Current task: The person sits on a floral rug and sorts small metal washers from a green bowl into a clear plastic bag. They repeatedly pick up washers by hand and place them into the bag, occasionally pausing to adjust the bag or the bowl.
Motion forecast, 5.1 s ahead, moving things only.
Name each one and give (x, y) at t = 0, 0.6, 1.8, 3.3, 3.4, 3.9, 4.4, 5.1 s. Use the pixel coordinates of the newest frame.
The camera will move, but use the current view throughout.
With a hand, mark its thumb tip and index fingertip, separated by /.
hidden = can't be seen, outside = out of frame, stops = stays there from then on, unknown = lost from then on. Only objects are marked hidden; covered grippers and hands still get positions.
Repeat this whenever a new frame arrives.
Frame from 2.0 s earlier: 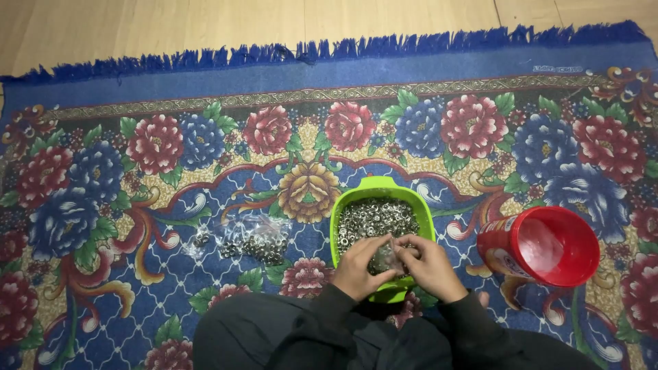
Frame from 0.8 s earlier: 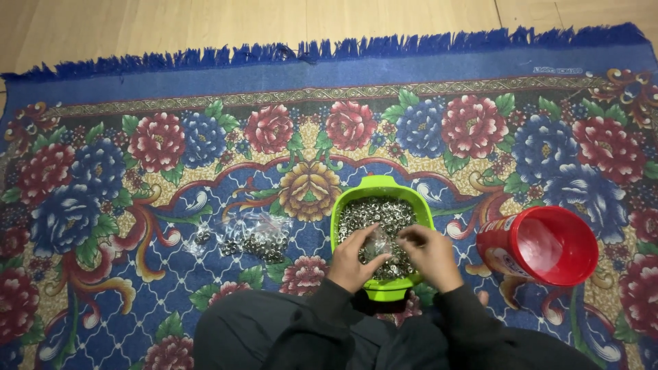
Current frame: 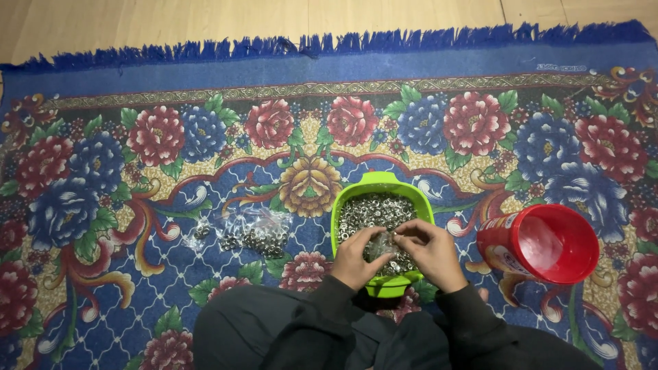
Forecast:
small clear plastic bag of washers: (379, 247) (382, 246) (367, 236) (376, 239) (377, 239) (379, 242) (363, 232) (346, 230)
left hand: (390, 255)/(385, 230) (390, 253)/(384, 230) (383, 238)/(369, 219) (388, 247)/(377, 225) (388, 248)/(378, 226) (388, 251)/(381, 227) (378, 235)/(361, 210) (361, 223)/(344, 207)
right hand: (395, 239)/(394, 228) (406, 233)/(407, 224) (403, 261)/(398, 249) (406, 234)/(401, 215) (404, 235)/(400, 216) (396, 241)/(400, 215) (394, 257)/(390, 248) (392, 251)/(386, 244)

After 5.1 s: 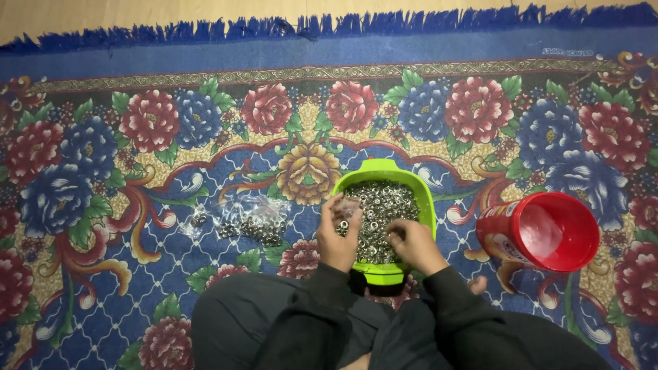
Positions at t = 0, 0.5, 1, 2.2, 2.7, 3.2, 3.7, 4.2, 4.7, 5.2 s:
small clear plastic bag of washers: (344, 219) (372, 225) (375, 230) (383, 220) (378, 233) (377, 235) (378, 236) (365, 222) (346, 218) (350, 218)
left hand: (359, 212)/(342, 196) (382, 232)/(375, 206) (390, 238)/(379, 207) (366, 215)/(361, 205) (386, 241)/(387, 213) (385, 244)/(385, 213) (385, 242)/(387, 215) (378, 224)/(368, 203) (356, 211)/(353, 199) (363, 213)/(355, 206)
right hand: (390, 239)/(384, 233) (384, 221)/(385, 215) (390, 226)/(382, 216) (400, 221)/(401, 203) (388, 228)/(384, 223) (390, 232)/(382, 222) (385, 238)/(381, 223) (394, 213)/(391, 206) (391, 246)/(386, 226) (378, 241)/(373, 233)

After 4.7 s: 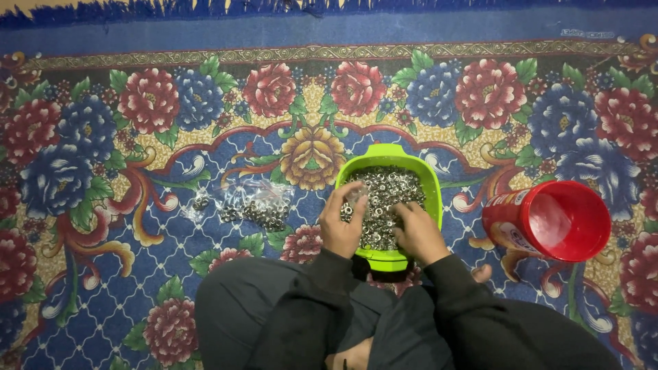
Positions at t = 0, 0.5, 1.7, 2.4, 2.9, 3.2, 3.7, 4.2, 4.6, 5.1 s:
small clear plastic bag of washers: (352, 205) (355, 204) (375, 212) (367, 210) (349, 203) (357, 203) (396, 200) (407, 194) (408, 195) (413, 192)
left hand: (361, 197)/(359, 185) (369, 200)/(361, 192) (383, 216)/(378, 201) (384, 210)/(372, 196) (366, 196)/(354, 190) (367, 198)/(364, 190) (369, 199)/(366, 188) (376, 240)/(374, 208) (369, 227)/(376, 214) (363, 192)/(378, 185)
right hand: (395, 233)/(391, 213) (383, 228)/(377, 220) (388, 203)/(384, 197) (394, 231)/(388, 220) (403, 213)/(397, 194) (400, 216)/(392, 191) (392, 210)/(391, 187) (398, 200)/(404, 186) (400, 201)/(407, 187) (405, 193)/(409, 183)

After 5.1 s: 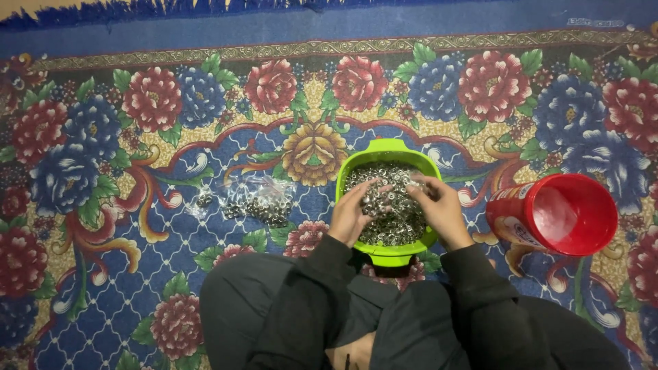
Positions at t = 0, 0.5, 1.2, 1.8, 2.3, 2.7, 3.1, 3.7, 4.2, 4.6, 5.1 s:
left hand: (365, 187)/(380, 180) (359, 181)/(380, 179) (388, 209)/(385, 196) (397, 200)/(389, 170) (388, 202)/(392, 193) (379, 186)/(393, 182) (374, 187)/(388, 181) (377, 182)/(384, 184) (367, 182)/(384, 181) (367, 185)/(384, 181) (367, 184)/(378, 184)

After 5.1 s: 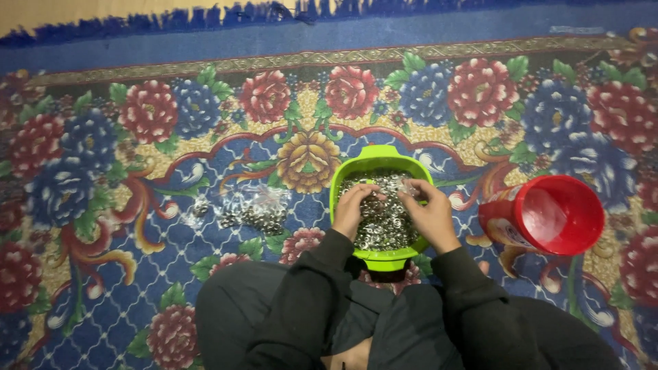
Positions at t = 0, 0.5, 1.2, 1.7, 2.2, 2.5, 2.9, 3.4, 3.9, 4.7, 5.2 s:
small clear plastic bag of washers: (407, 190) (408, 191) (410, 188) (410, 188) (412, 189) (411, 189) (413, 188) (414, 187) (388, 196) (366, 190) (363, 188)
left hand: (362, 190)/(372, 189) (363, 191)/(373, 189) (383, 216)/(380, 188) (379, 207)/(378, 201) (373, 188)/(385, 190) (376, 187)/(386, 187) (389, 215)/(389, 205) (379, 209)/(378, 200) (395, 205)/(387, 179) (386, 193)/(365, 176) (382, 189)/(363, 178)
right hand: (399, 194)/(404, 183) (399, 194)/(405, 183) (400, 193)/(405, 181) (400, 194)/(407, 182) (401, 194)/(408, 181) (401, 195)/(406, 182) (402, 194)/(407, 181) (403, 193)/(408, 180) (389, 208)/(394, 192) (403, 217)/(409, 200) (399, 224)/(398, 215)

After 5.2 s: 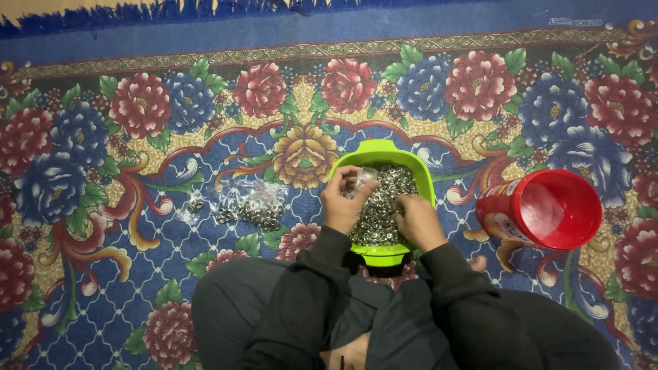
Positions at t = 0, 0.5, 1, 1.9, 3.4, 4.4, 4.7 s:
small clear plastic bag of washers: (359, 183) (358, 183) (377, 188) (368, 186) (365, 183) (368, 184) (380, 193)
left hand: (378, 184)/(359, 172) (378, 183)/(360, 171) (391, 195)/(380, 173) (385, 189)/(371, 167) (381, 184)/(367, 166) (383, 186)/(370, 167) (389, 199)/(385, 178)
right hand: (395, 218)/(395, 209) (398, 193)/(398, 188) (400, 182)/(405, 175) (392, 222)/(392, 185) (391, 202)/(384, 181) (394, 186)/(394, 180) (394, 187)/(395, 180)

